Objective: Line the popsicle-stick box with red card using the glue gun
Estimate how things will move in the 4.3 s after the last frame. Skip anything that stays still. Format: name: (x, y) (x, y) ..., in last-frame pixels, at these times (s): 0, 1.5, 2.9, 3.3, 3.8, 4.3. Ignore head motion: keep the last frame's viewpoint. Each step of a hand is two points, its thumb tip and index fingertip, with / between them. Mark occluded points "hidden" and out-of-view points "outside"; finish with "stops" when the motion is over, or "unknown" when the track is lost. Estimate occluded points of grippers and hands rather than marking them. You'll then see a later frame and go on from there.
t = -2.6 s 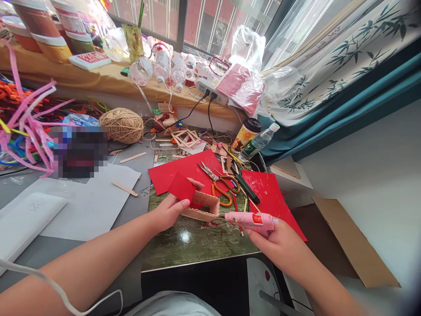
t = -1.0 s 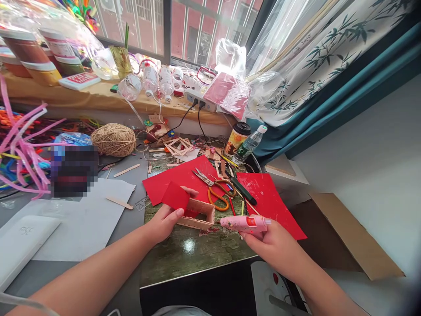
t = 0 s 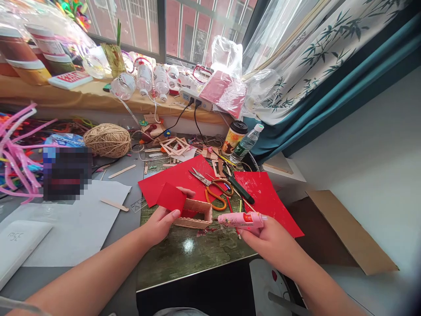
pink hot glue gun: (243, 220) (243, 218) (242, 211) (241, 210) (241, 212) (241, 207)
right hand: (240, 231)/(223, 215) (241, 231)/(225, 214) (239, 222)/(224, 209) (236, 221)/(224, 209) (238, 221)/(224, 210) (236, 218)/(224, 206)

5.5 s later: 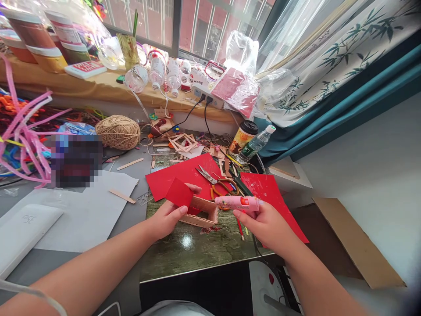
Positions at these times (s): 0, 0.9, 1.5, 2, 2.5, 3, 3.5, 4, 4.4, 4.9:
pink hot glue gun: (239, 204) (216, 192) (220, 190) (218, 192) (221, 193) (223, 193) (225, 194) (226, 194) stops
right hand: (232, 210)/(220, 200) (211, 201)/(200, 192) (216, 200)/(206, 192) (214, 201)/(206, 194) (216, 202)/(205, 195) (219, 203)/(207, 193) (220, 204)/(209, 193) (221, 203)/(209, 196) (224, 204)/(211, 197) (224, 204)/(212, 197)

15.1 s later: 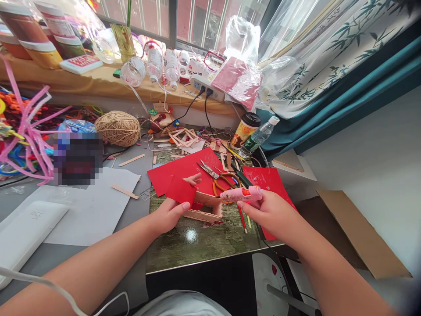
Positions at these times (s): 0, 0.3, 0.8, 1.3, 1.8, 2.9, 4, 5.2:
pink hot glue gun: (243, 195) (244, 195) (245, 195) (243, 196) (246, 195) (247, 196) (249, 196) (251, 199)
right hand: (238, 203)/(227, 196) (241, 204)/(228, 196) (242, 204)/(229, 195) (240, 204)/(228, 196) (241, 204)/(229, 196) (243, 204)/(231, 197) (244, 206)/(232, 198) (247, 207)/(233, 200)

